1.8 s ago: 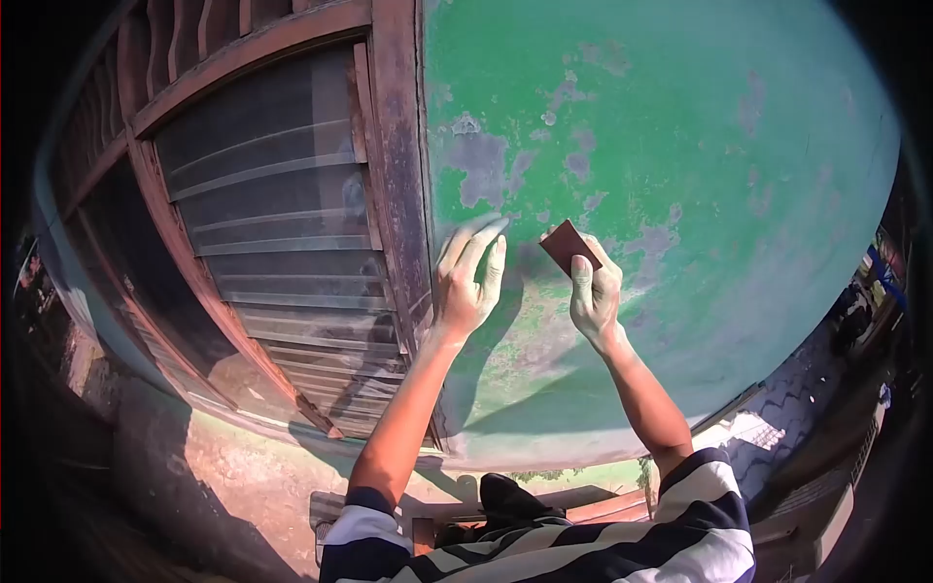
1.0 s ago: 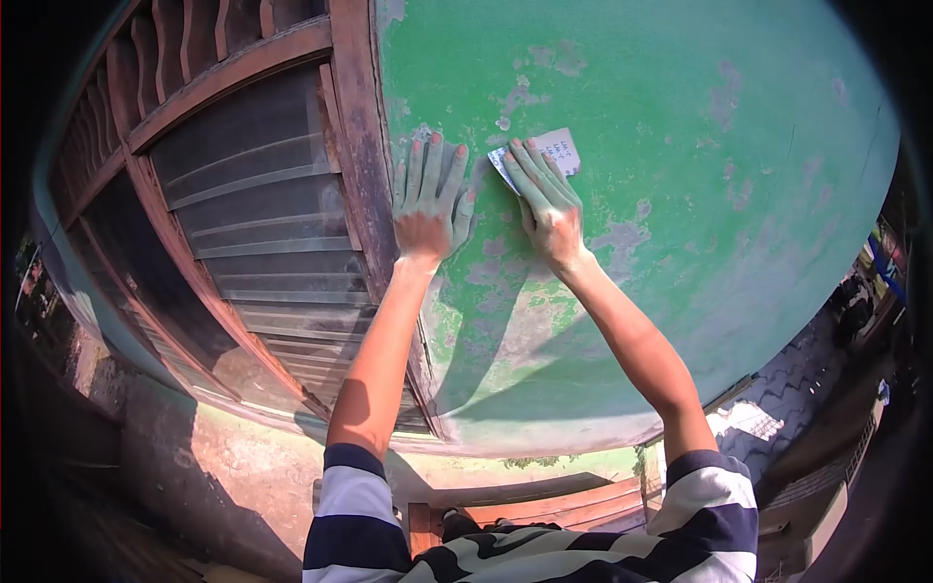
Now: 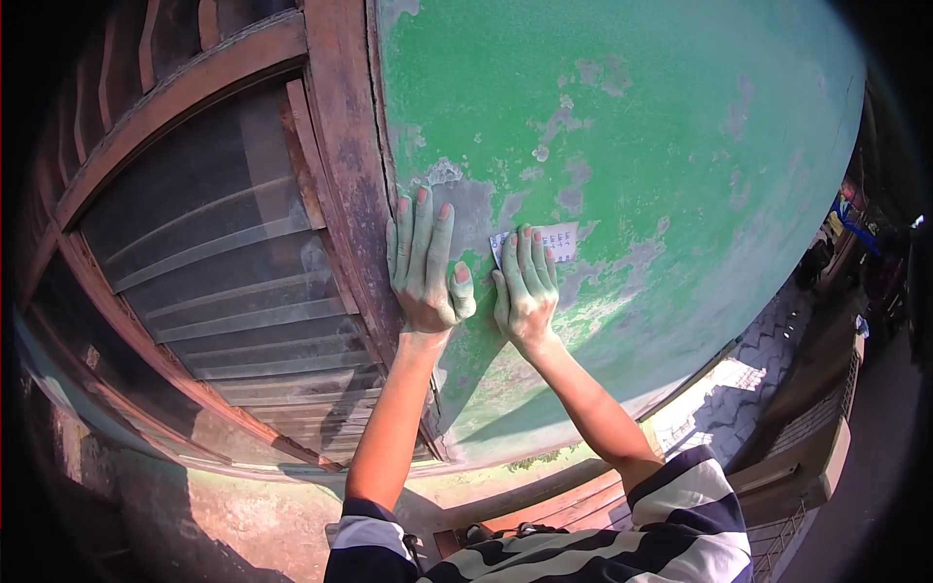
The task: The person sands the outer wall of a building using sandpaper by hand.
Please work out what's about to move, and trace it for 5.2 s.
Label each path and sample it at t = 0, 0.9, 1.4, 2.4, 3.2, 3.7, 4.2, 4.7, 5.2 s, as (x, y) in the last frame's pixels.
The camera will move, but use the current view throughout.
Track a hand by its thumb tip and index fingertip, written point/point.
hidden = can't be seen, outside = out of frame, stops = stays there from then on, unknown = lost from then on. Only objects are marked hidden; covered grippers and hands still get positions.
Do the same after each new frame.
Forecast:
folded piece of sandpaper: (534, 245) (540, 228) (459, 224) (405, 24) (441, 91) (472, 246) (481, 337) (465, 304) (518, 271)
left hand: (456, 261)/(441, 202) (444, 272)/(433, 214) (409, 310)/(385, 260) (406, 296)/(391, 266) (405, 304)/(390, 269) (393, 308)/(383, 274) (397, 320)/(386, 282) stops
right hand: (497, 271)/(506, 237) (496, 251)/(511, 213) (431, 265)/(420, 227) (381, 66)/(372, 18) (417, 128)/(402, 81) (448, 279)/(440, 245) (454, 358)/(454, 333) (441, 327)/(439, 296) (497, 296)/(496, 264)

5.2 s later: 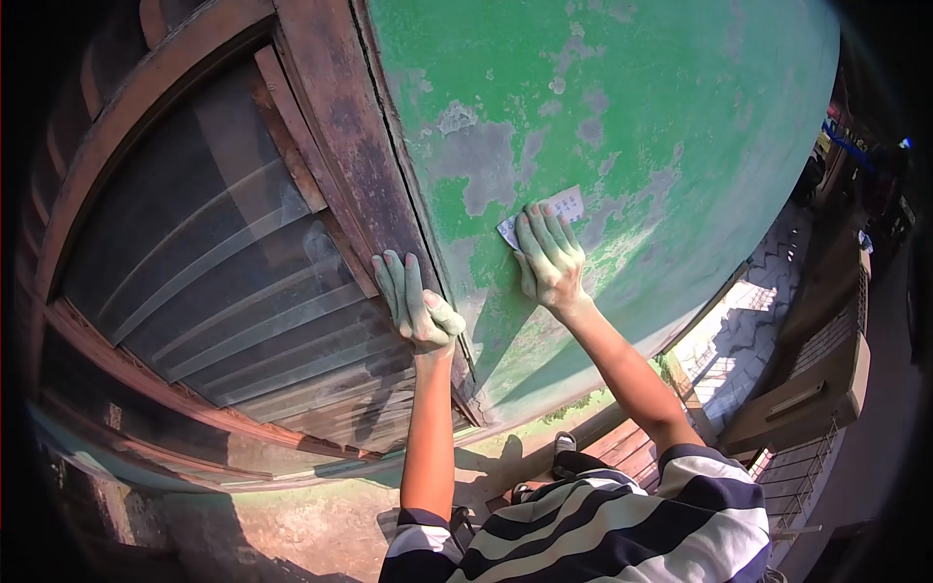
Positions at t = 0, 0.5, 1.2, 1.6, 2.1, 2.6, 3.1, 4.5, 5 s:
folded piece of sandpaper: (541, 217) (614, 146) (517, 135) outside outside outside hidden hidden outside
left hand: (426, 292)/(402, 255) (427, 291)/(398, 254) (424, 293)/(401, 257) (424, 291)/(402, 257) (424, 290)/(399, 258) (427, 290)/(397, 259) (490, 46)/outside unknown
right hand: (523, 247)/(518, 214) (582, 171)/(601, 133) (482, 183)/(485, 127) (441, 4)/outside outside unknown

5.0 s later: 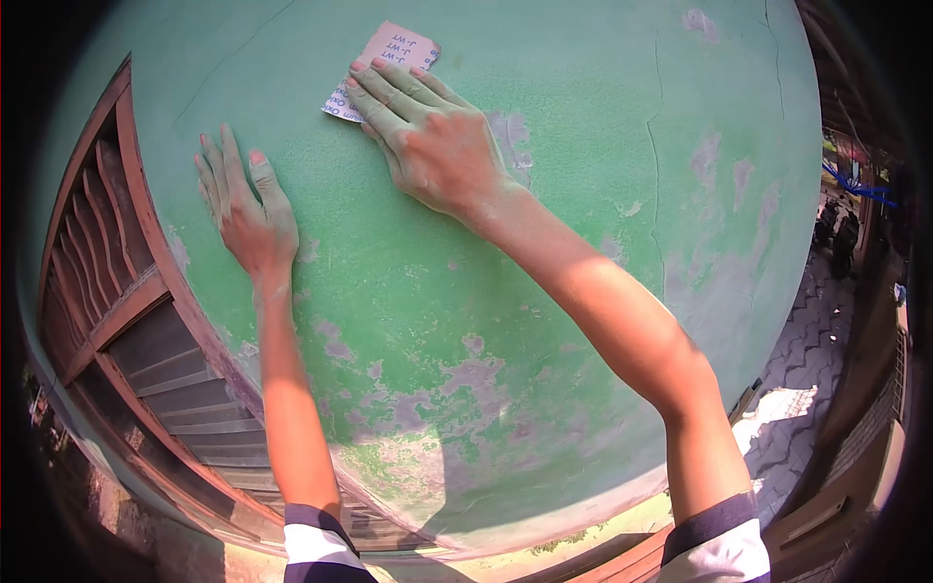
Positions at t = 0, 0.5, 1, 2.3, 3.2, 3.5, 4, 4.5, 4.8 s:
folded piece of sandpaper: (380, 74) (375, 116) (405, 67) (316, 135) (727, 98) (664, 92) (763, 105) (773, 93) (678, 62)
left hand: (255, 155)/(224, 125) (252, 170)/(231, 134) (259, 228)/(229, 189) (268, 253)/(234, 218) (394, 192)/(350, 141) (513, 168)/(486, 110) unknown
right hand: (381, 110)/(363, 70) (378, 149)/(375, 101) (376, 105)/(380, 58) (316, 194)/(295, 147) (713, 109)/(719, 85) (644, 115)/(647, 87) (748, 98)/(746, 91) (756, 82)/(748, 78) (670, 84)/(663, 61)

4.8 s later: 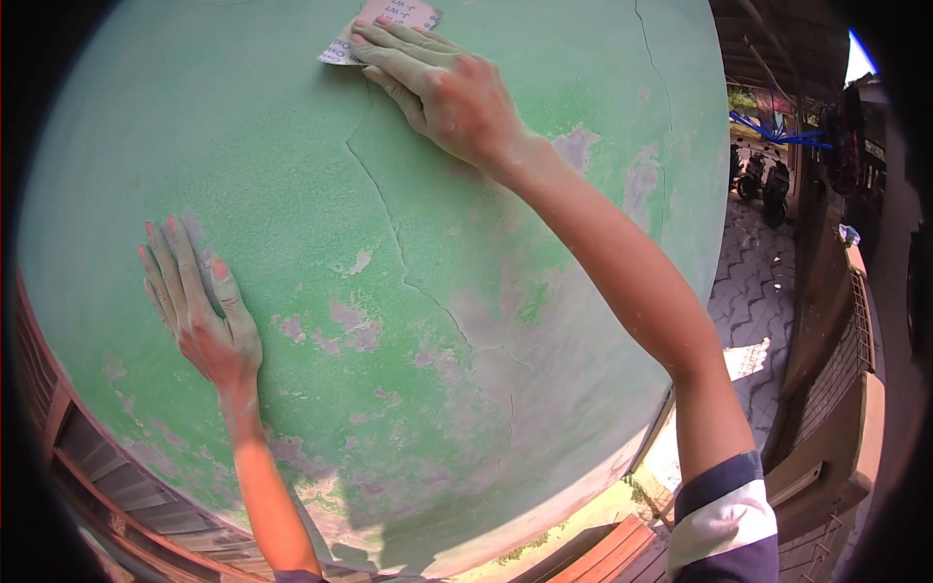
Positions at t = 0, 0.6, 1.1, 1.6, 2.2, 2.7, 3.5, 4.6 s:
folded piece of sandpaper: (379, 32) (408, 44) (367, 111) (416, 113) (544, 70) (590, 43) (634, 23) (533, 52)
right hand: (370, 69)/(356, 43) (411, 87)/(394, 60) (385, 160)/(364, 131) (426, 151)/(409, 119) (541, 111)/(531, 83) (587, 75)/(581, 51) (623, 35)/(619, 26) (522, 61)/(505, 26)

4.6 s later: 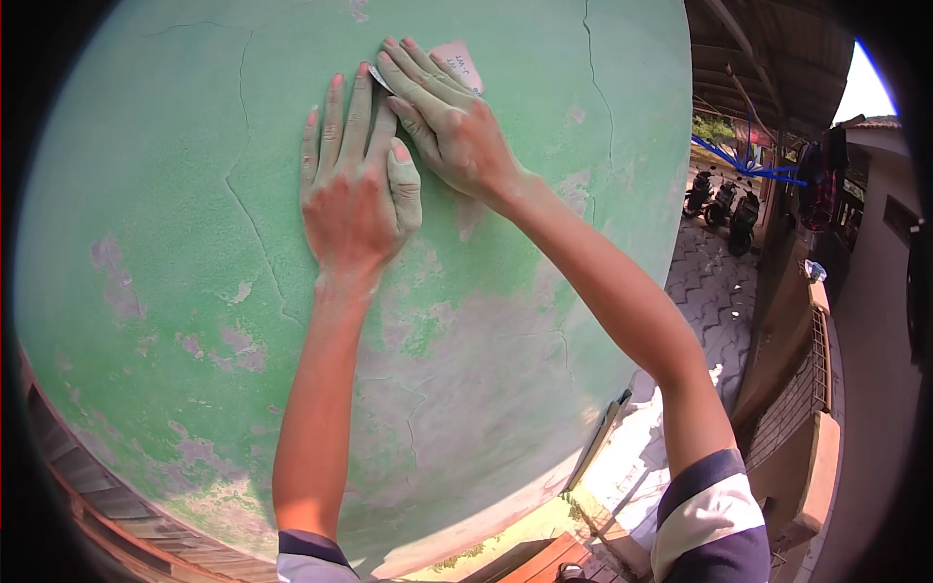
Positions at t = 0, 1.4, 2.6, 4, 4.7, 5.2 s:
folded piece of sandpaper: (430, 71) (595, 80) (693, 71) outside (651, 85) (667, 115)
left hand: (397, 145)/(384, 83) (497, 83)/(496, 29) (533, 82)/(528, 35) (531, 97)/(523, 43) (536, 93)/(528, 44) (542, 94)/(539, 45)
right hand: (415, 84)/(403, 44) (584, 97)/(572, 63) (690, 77)/(687, 64) (657, 1)/outside (641, 93)/(645, 71) (658, 118)/(663, 101)

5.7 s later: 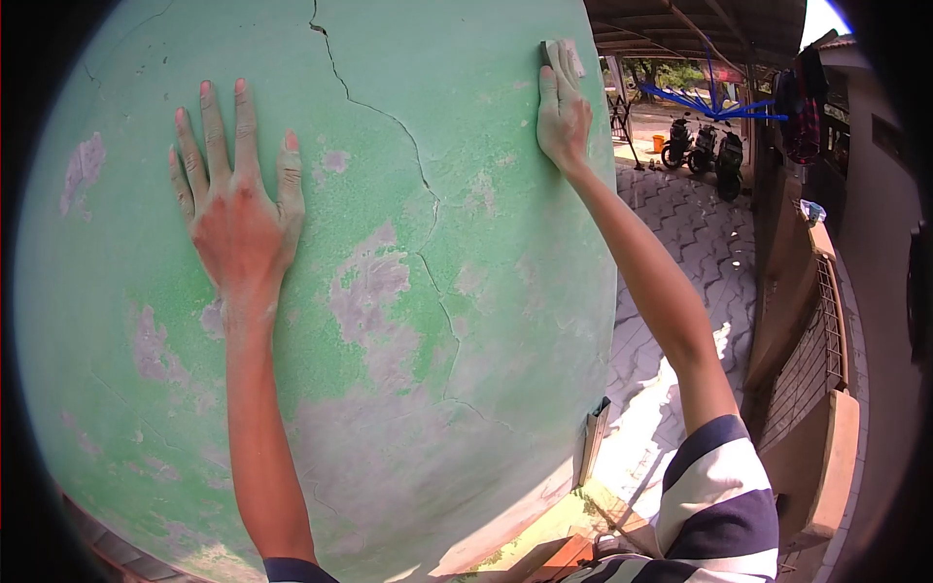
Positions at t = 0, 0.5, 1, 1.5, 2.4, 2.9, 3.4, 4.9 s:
folded piece of sandpaper: (561, 60) (591, 157) (598, 120) (599, 126) (609, 298) (616, 281) (604, 198) (602, 376)
left hand: (285, 138)/(248, 78) (382, 77)/(354, 20) (392, 77)/(364, 19) (398, 78)/(363, 21) (391, 83)/(354, 29) (328, 95)/(279, 64) (286, 112)/(231, 114) (282, 103)/(235, 91)
right hand: (544, 71)/(550, 45) (576, 181)/(583, 150) (583, 145)/(589, 117) (581, 143)/(592, 115) (594, 310)/(606, 288) (603, 295)/(614, 276) (596, 214)/(602, 192) (596, 379)/(599, 375)

